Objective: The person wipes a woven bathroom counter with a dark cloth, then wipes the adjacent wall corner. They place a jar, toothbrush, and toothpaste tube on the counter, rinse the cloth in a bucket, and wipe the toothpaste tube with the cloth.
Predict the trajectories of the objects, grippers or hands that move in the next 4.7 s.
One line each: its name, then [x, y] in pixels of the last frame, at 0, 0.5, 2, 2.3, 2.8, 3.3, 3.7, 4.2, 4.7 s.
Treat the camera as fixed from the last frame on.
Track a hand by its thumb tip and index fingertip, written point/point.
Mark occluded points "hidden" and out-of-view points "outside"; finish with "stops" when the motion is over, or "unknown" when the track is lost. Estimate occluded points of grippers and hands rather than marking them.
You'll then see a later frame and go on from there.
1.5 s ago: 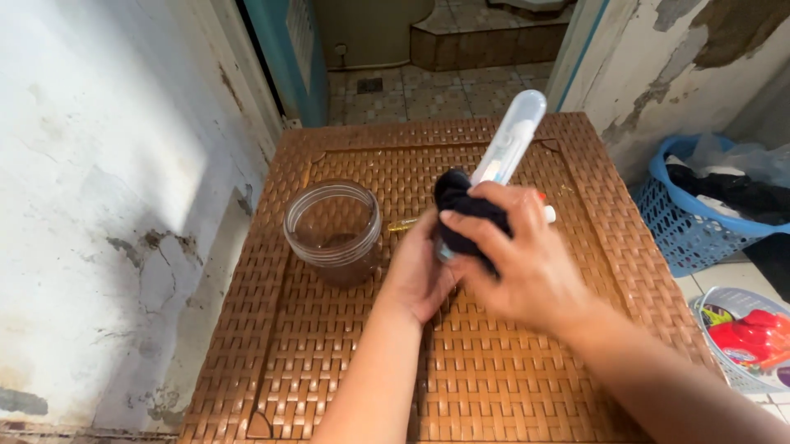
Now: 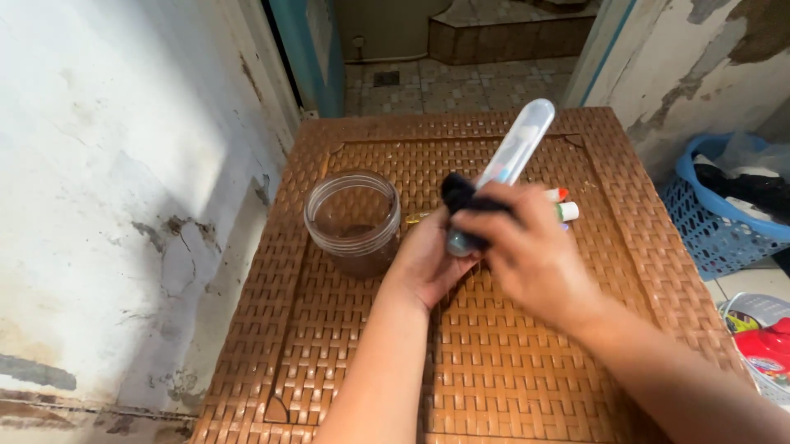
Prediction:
clear toothbrush case with light blue toothbrush: [501, 175] [493, 176] [493, 207] [480, 190] [483, 193] [487, 196] [485, 191] [452, 198] [492, 191]
dark cloth: [470, 207] [475, 202] [517, 172] [456, 233] [460, 240] [463, 240] [462, 222] [453, 267] [472, 236]
left hand: [455, 200]/[483, 202] [452, 185]/[481, 198] [463, 202]/[493, 187] [447, 192]/[477, 197] [451, 199]/[478, 205] [454, 204]/[478, 215] [466, 188]/[485, 205] [428, 174]/[444, 156] [464, 192]/[488, 194]
right hand: [500, 245]/[474, 219] [505, 228]/[482, 201] [543, 202]/[519, 157] [480, 266]/[450, 229] [487, 264]/[456, 231] [486, 267]/[456, 236] [497, 258]/[465, 226] [481, 291]/[449, 254] [499, 264]/[474, 225]

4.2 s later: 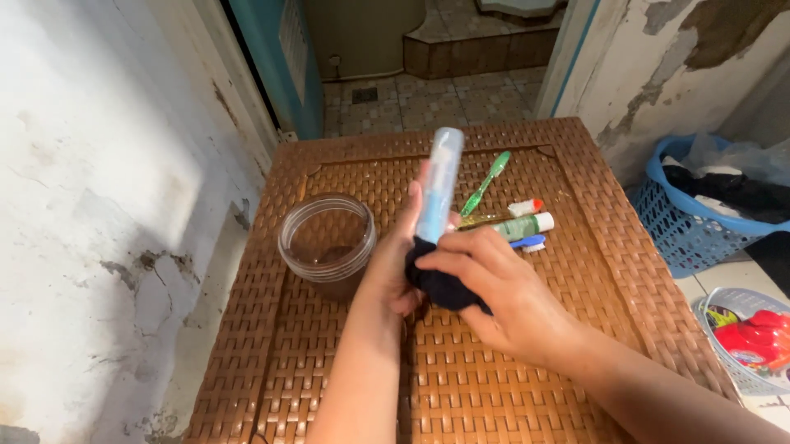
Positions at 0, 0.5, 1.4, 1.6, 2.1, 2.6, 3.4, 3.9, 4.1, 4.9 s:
clear toothbrush case with light blue toothbrush: [436, 207] [476, 198] [489, 195] [498, 209] [491, 203] [497, 177] [514, 191] [512, 189] [522, 169] [526, 169]
dark cloth: [439, 279] [457, 247] [444, 244] [526, 184] [508, 195] [491, 209] [541, 172] [521, 182] [497, 194] [489, 211]
left hand: [410, 185]/[427, 165] [448, 201]/[473, 201] [410, 185]/[479, 189] [437, 191]/[489, 195] [444, 197]/[482, 209] [462, 205]/[488, 192] [508, 220]/[497, 192] [500, 227]/[492, 184] [494, 224]/[490, 187] [490, 227]/[488, 176]
right hand: [469, 302]/[434, 266] [485, 273]/[457, 235] [479, 271]/[449, 243] [534, 207]/[522, 169] [521, 217]/[506, 178] [509, 238]/[491, 201] [554, 200]/[537, 158] [538, 209]/[522, 169] [524, 221]/[502, 183] [508, 229]/[492, 196]

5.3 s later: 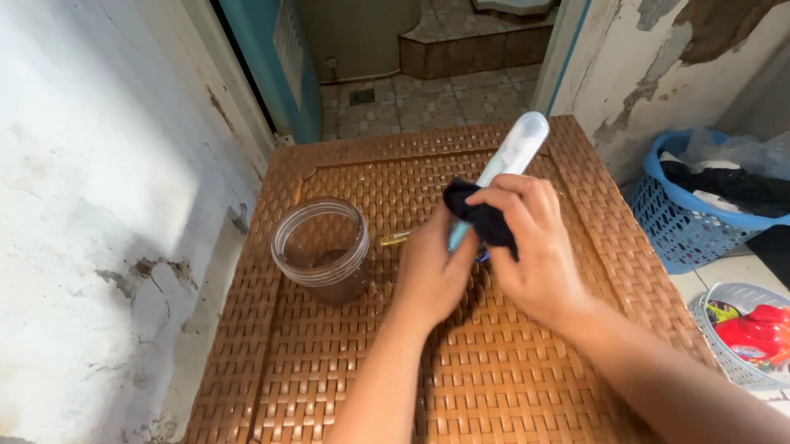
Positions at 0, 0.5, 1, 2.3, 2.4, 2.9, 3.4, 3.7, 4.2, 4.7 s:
clear toothbrush case with light blue toothbrush: [499, 176] [490, 172] [477, 178] [480, 175] [475, 192] [474, 191] [478, 202] [484, 177] [478, 181] [467, 198]
dark cloth: [481, 216] [473, 211] [457, 223] [453, 222] [485, 190] [496, 165] [511, 175] [453, 213] [467, 196] [479, 189]
left hand: [478, 225]/[474, 199] [448, 210]/[467, 207] [433, 196]/[465, 207] [430, 193]/[454, 188] [437, 197]/[462, 190] [430, 201]/[457, 194] [439, 208]/[463, 206] [422, 192]/[444, 190] [424, 195]/[445, 187] [420, 198]/[438, 185]
right hand: [504, 230]/[486, 197] [486, 232]/[475, 199] [475, 240]/[464, 210] [482, 244]/[460, 209] [508, 214]/[489, 178] [513, 190]/[496, 154] [516, 193]/[511, 157] [478, 240]/[457, 205] [496, 221]/[474, 184] [496, 208]/[481, 175]

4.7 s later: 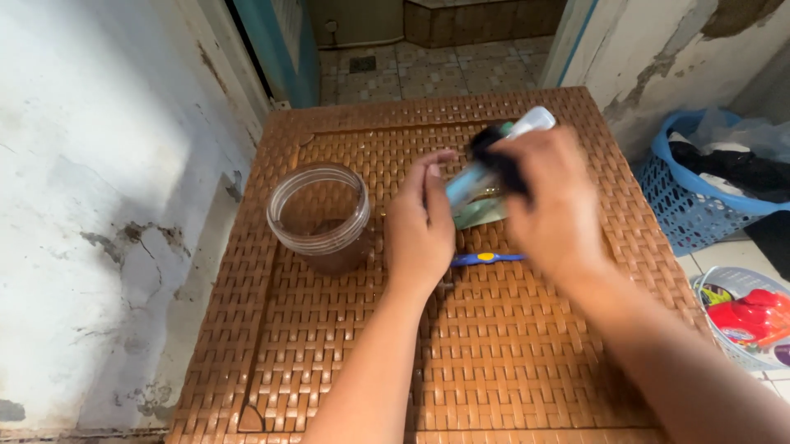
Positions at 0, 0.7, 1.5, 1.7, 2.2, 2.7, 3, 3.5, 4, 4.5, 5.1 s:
clear toothbrush case with light blue toothbrush: [485, 170] [497, 166] [494, 172] [506, 152] [498, 147] [492, 163] [495, 159] [494, 154] [487, 145] [489, 139] [497, 167]
dark cloth: [499, 160] [491, 173] [539, 151] [463, 202] [455, 192] [477, 180] [475, 177] [449, 205] [460, 198] [464, 194] [540, 143]
left hand: [436, 169]/[455, 156] [436, 167]/[451, 147] [441, 176]/[457, 159] [434, 158]/[454, 145] [426, 158]/[445, 144] [431, 170]/[445, 151] [431, 166]/[443, 146] [425, 160]/[460, 155] [429, 162]/[459, 195] [433, 163]/[455, 199] [463, 183]/[480, 172]
right hand: [516, 181]/[502, 145] [512, 201]/[497, 164] [545, 171]/[521, 121] [491, 222]/[458, 174] [483, 216]/[461, 173] [504, 205]/[479, 161] [501, 206]/[471, 169] [482, 223]/[449, 183] [483, 213]/[459, 176] [489, 211]/[465, 177] [541, 162]/[526, 123]

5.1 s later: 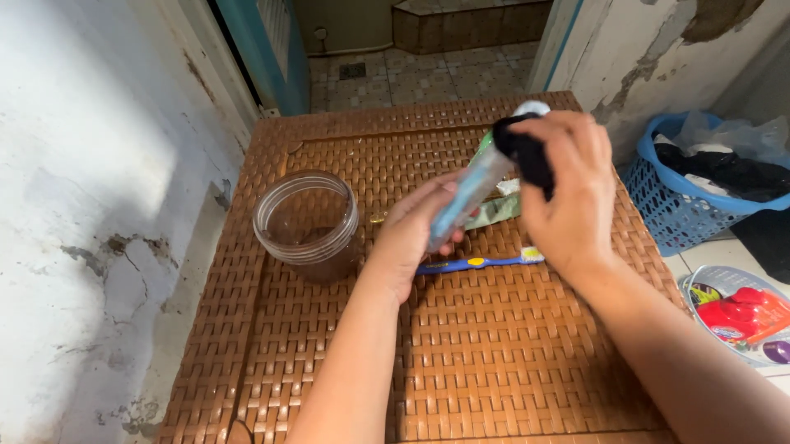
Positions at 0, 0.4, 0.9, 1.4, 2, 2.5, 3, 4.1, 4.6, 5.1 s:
clear toothbrush case with light blue toothbrush: [484, 175] [479, 180] [481, 179] [470, 184] [472, 186] [464, 191] [473, 191] [485, 179] [468, 167] [477, 171]
dark cloth: [525, 152] [510, 161] [528, 153] [503, 166] [459, 199] [482, 187] [509, 178] [461, 205] [450, 199] [456, 209]
left hand: [451, 191]/[467, 180] [450, 194]/[467, 169] [456, 184]/[482, 201] [440, 185]/[460, 173] [412, 171]/[444, 194] [423, 186]/[446, 182] [427, 187]/[436, 197] [432, 185]/[452, 192] [419, 189]/[444, 207] [412, 184]/[437, 196]
right hand: [526, 170]/[510, 132] [517, 175]/[503, 136] [526, 174]/[508, 135] [519, 180]/[497, 145] [481, 218]/[459, 181] [495, 209]/[474, 169] [517, 195]/[499, 155] [480, 222]/[455, 187] [482, 226]/[448, 190] [484, 228]/[444, 189]

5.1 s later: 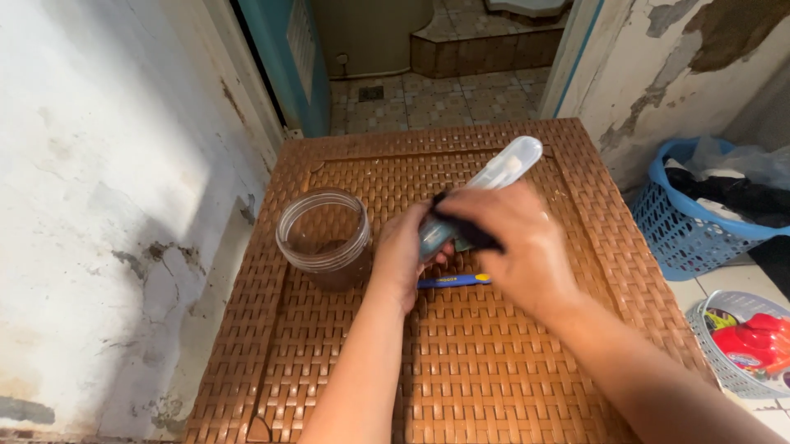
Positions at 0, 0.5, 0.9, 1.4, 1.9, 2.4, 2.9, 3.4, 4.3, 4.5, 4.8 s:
clear toothbrush case with light blue toothbrush: [484, 189] [479, 201] [492, 187] [486, 199] [477, 207] [482, 203] [490, 204] [493, 204] [484, 196] [482, 203] [485, 195]
dark cloth: [463, 223] [497, 197] [474, 219] [481, 210] [504, 200] [523, 187] [541, 180] [548, 174] [521, 178] [502, 196] [529, 176]
left hand: [423, 199]/[446, 211] [435, 203]/[465, 194] [435, 202]/[457, 221] [433, 207]/[455, 198] [440, 210]/[463, 209] [467, 233]/[468, 196] [467, 241]/[470, 199] [465, 252]/[471, 201] [448, 201]/[469, 217] [444, 198]/[469, 214] [439, 197]/[470, 209]
right hand: [489, 242]/[452, 205] [514, 215]/[490, 180] [491, 235]/[466, 206] [503, 233]/[473, 195] [512, 222]/[494, 177] [529, 203]/[513, 163] [535, 185]/[528, 155] [551, 189]/[539, 150] [524, 194]/[508, 159] [507, 218]/[491, 177] [528, 195]/[518, 157]

